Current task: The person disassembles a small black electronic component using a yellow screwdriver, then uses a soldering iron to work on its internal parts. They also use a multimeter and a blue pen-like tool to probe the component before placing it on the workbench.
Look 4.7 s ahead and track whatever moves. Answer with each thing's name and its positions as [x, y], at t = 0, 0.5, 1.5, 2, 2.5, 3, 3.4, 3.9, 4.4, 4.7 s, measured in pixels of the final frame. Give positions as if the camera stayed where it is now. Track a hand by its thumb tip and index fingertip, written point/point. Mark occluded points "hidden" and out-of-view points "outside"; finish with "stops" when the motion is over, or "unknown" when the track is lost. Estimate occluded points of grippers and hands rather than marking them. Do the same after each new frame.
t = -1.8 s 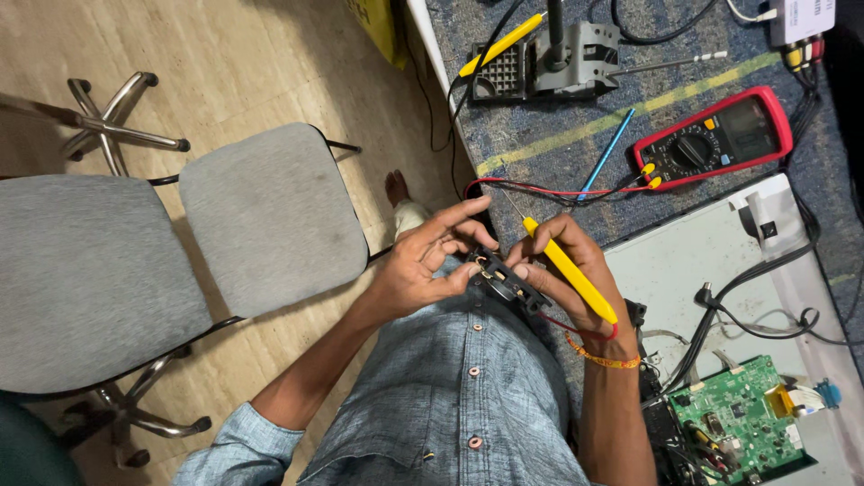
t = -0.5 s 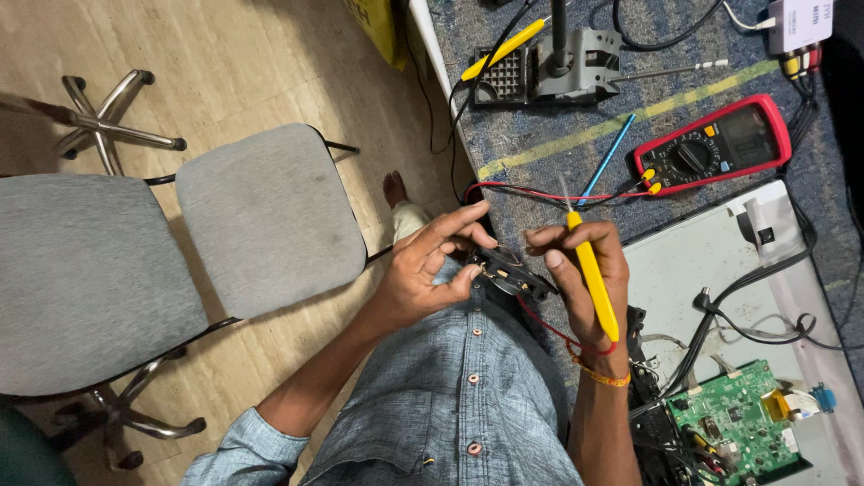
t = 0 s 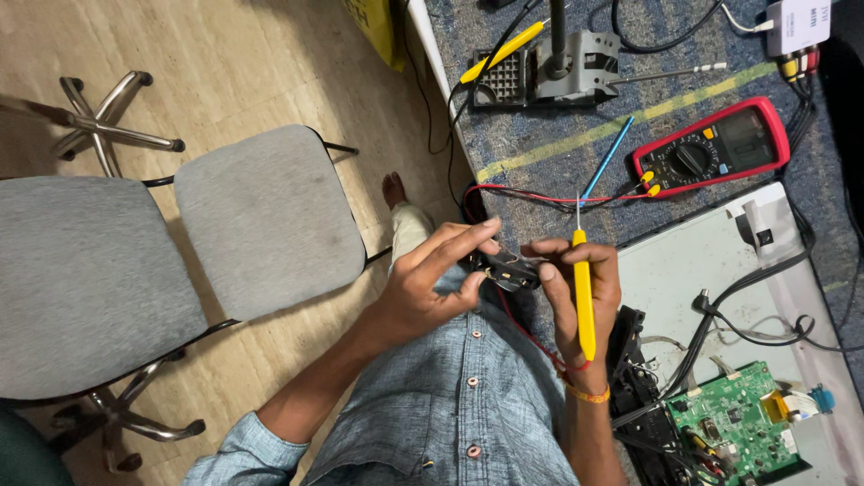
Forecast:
small black speaker: [508, 269] [508, 261] [508, 258] [506, 258] [508, 260] [510, 259] [510, 259] [514, 250] stops
yellow probe with red lead: [583, 293] [587, 292] [592, 289] [587, 281] [583, 276] [583, 275] [584, 275] [583, 279] [583, 281] [587, 290]
left hand: [481, 278]/[493, 221] [478, 268]/[479, 205] [475, 261]/[481, 209] [477, 260]/[482, 236] [473, 248]/[483, 235] [473, 247]/[479, 238] [473, 246]/[482, 244] [487, 269]/[483, 245] [483, 261]/[479, 234] [480, 259]/[473, 227]
right hand: [544, 266]/[568, 257] [543, 270]/[576, 256] [552, 264]/[580, 251] [542, 254]/[569, 244] [541, 246]/[570, 241] [544, 245]/[570, 240] [546, 245]/[572, 240] [550, 247]/[576, 244] [550, 249]/[577, 244] [547, 258]/[586, 251]

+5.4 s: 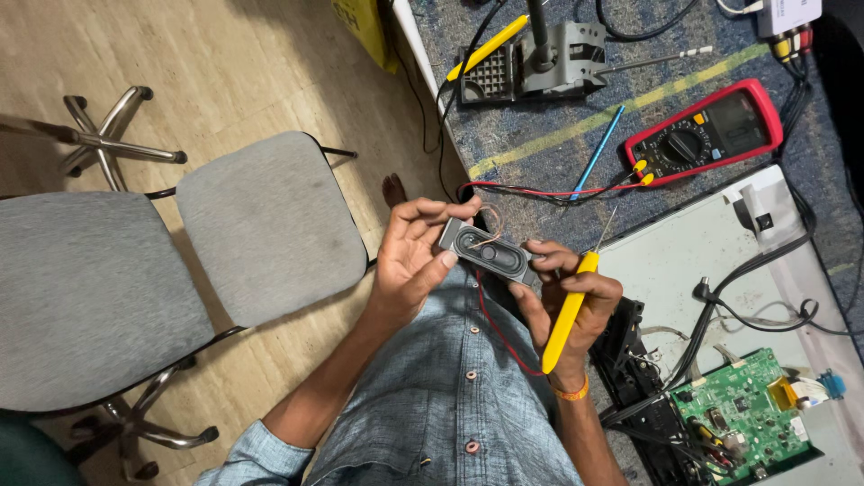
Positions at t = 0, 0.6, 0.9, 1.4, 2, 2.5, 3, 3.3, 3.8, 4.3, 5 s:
small black speaker: [489, 252] [487, 253] [486, 253] [482, 249] [508, 243] [530, 129] [536, 119] [526, 122] stops
yellow probe with red lead: [568, 312] [560, 313] [563, 317] [556, 307] [553, 297] [550, 183] [556, 195] [595, 210] [567, 117] [567, 138] [567, 138]
left hand: [453, 255]/[441, 205] [451, 259]/[442, 208] [452, 256]/[442, 207] [450, 244]/[440, 200] [453, 234]/[446, 195] [452, 215]/[459, 202] [457, 217]/[466, 208] [460, 217]/[467, 209] [474, 225]/[480, 218] [482, 231]/[488, 227] [434, 188]/[478, 183]
right hand: [516, 288]/[570, 281] [508, 289]/[558, 284] [508, 291]/[561, 285] [503, 288]/[551, 273] [519, 271]/[556, 269] [532, 153]/[561, 151] [541, 164]/[566, 149] [596, 177]/[615, 172] [581, 127]/[583, 85] [584, 157]/[586, 134] [441, 275]/[450, 218]

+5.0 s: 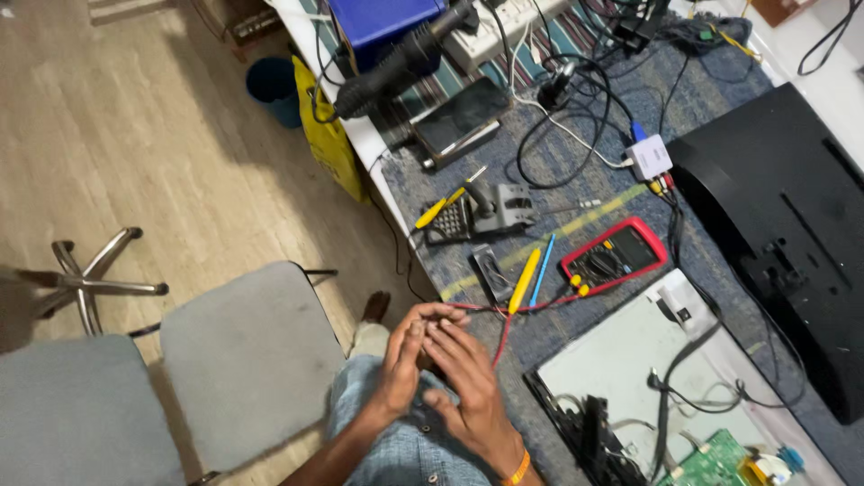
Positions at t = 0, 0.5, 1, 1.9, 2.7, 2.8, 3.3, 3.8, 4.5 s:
small black speaker: [490, 275] [490, 275] [490, 275] [490, 275] [490, 275] [490, 275] [490, 275] [490, 275] [489, 231]
left hand: [414, 319]/[448, 310] [207, 242]/[298, 171] [233, 182]/[318, 128] [316, 65]/[340, 80] [334, 274]/[326, 277] [334, 275]/[329, 276] [324, 269]/[326, 273] [313, 264]/[312, 267] [335, 223]/[333, 225]
right hand: [422, 393]/[428, 343] [253, 332]/[283, 239] [242, 209]/[305, 96] [349, 239]/[363, 244] [384, 325]/[391, 349] [381, 323]/[390, 343] [382, 335]/[387, 352] [395, 338]/[393, 341] [477, 238]/[495, 231]

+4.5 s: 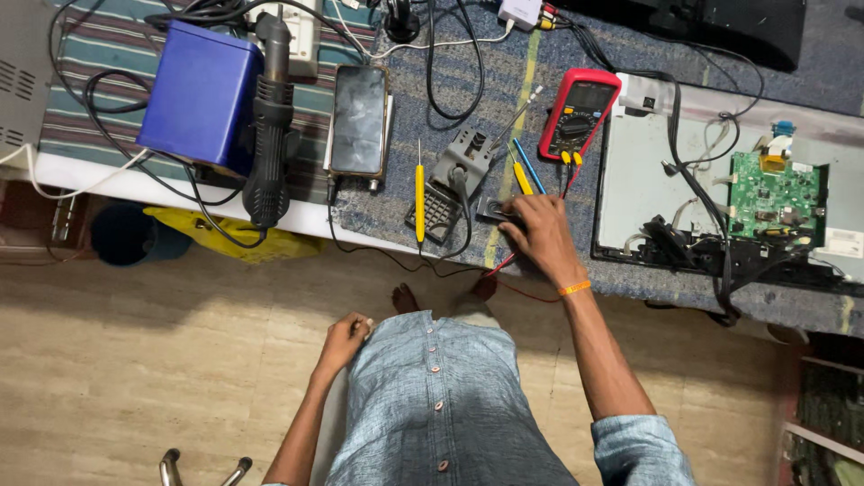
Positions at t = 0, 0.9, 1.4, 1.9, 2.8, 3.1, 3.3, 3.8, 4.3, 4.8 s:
small black speaker: [499, 212] [507, 249] [518, 277] [512, 292] [515, 292] [510, 299] [511, 305] [516, 316] stops
left hand: [372, 317]/[370, 318] [477, 278]/[475, 265] [487, 277]/[485, 246] [485, 284]/[486, 275] [487, 300]/[467, 274] [480, 296]/[461, 259] [474, 295]/[458, 256] [480, 302]/[468, 261] [482, 304]/[474, 269] [484, 310]/[478, 279]
right hand: [500, 228]/[508, 210] [527, 253]/[523, 246] [531, 260]/[517, 268] [521, 276]/[511, 282] [520, 299]/[516, 280] [543, 282]/[520, 273] [535, 296]/[519, 283] [526, 303]/[517, 292] [520, 297]/[516, 293] [523, 303]/[518, 296]

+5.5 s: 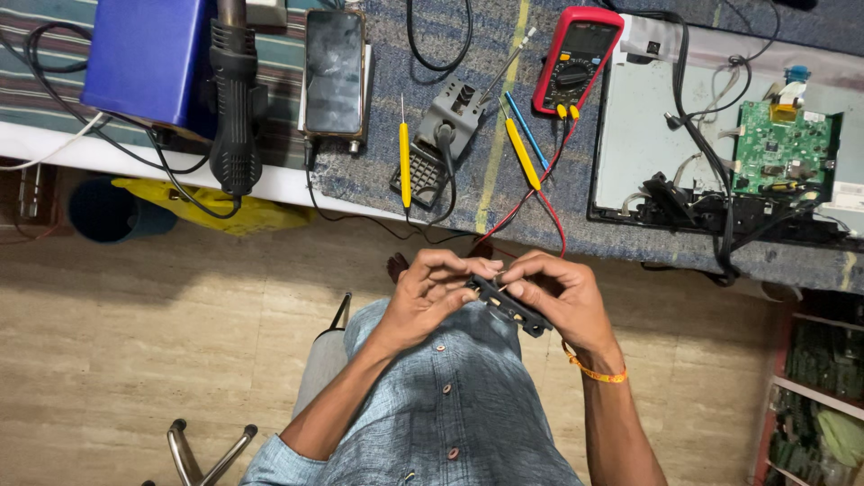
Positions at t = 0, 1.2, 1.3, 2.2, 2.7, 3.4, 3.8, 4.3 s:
small black speaker: [508, 305] [491, 263] [492, 264] [509, 241] [577, 225] [500, 234] [499, 230] [492, 230]
left hand: [470, 295]/[462, 266] [462, 254]/[461, 242] [458, 251]/[463, 244] [482, 260]/[476, 244] [529, 268]/[524, 249] [491, 227]/[511, 220] [482, 220]/[507, 216] [478, 226]/[500, 214]
right hand: [512, 287]/[507, 279] [486, 270]/[488, 246] [490, 268]/[491, 246] [526, 262]/[526, 244] [583, 239]/[588, 217] [529, 244]/[531, 217] [550, 263]/[557, 247] [518, 265]/[529, 261]

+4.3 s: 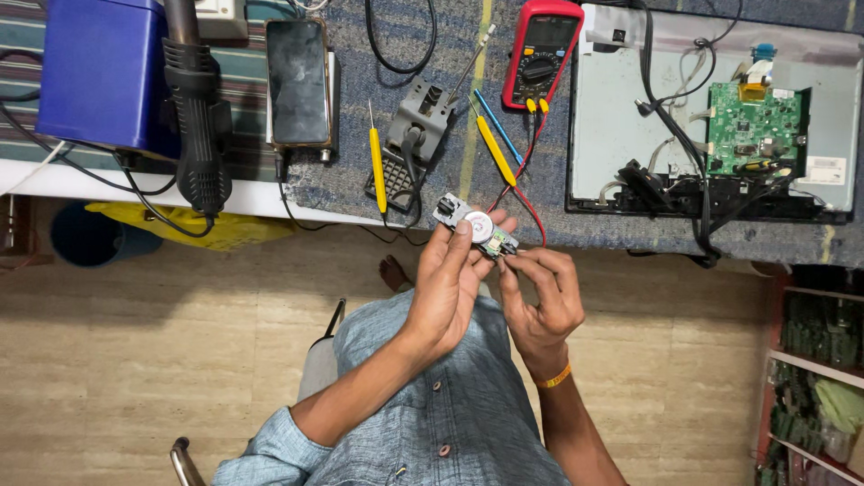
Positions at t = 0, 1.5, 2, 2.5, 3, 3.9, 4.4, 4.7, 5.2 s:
small black speaker: [475, 227] [466, 223] [466, 224] [466, 222] [472, 222] [448, 247] [438, 244] [441, 245] [451, 240]
blue pen-like tool: [499, 127] [499, 127] [499, 127] [499, 127] [499, 127] [499, 127] [485, 109] [563, 127] [518, 240]
left hand: [460, 223]/[483, 211] [447, 220]/[468, 204] [454, 224]/[468, 205] [454, 223]/[465, 204] [462, 228]/[474, 201] [442, 244]/[452, 229] [432, 241]/[444, 234] [434, 242]/[448, 232] [447, 236]/[456, 234]
right hand: [504, 261]/[513, 257] [508, 253]/[520, 242] [508, 252]/[516, 246] [507, 248]/[522, 252] [516, 254]/[525, 255] [537, 184]/[538, 179] [510, 129]/[515, 128] [558, 137]/[566, 133] [513, 260]/[535, 241]

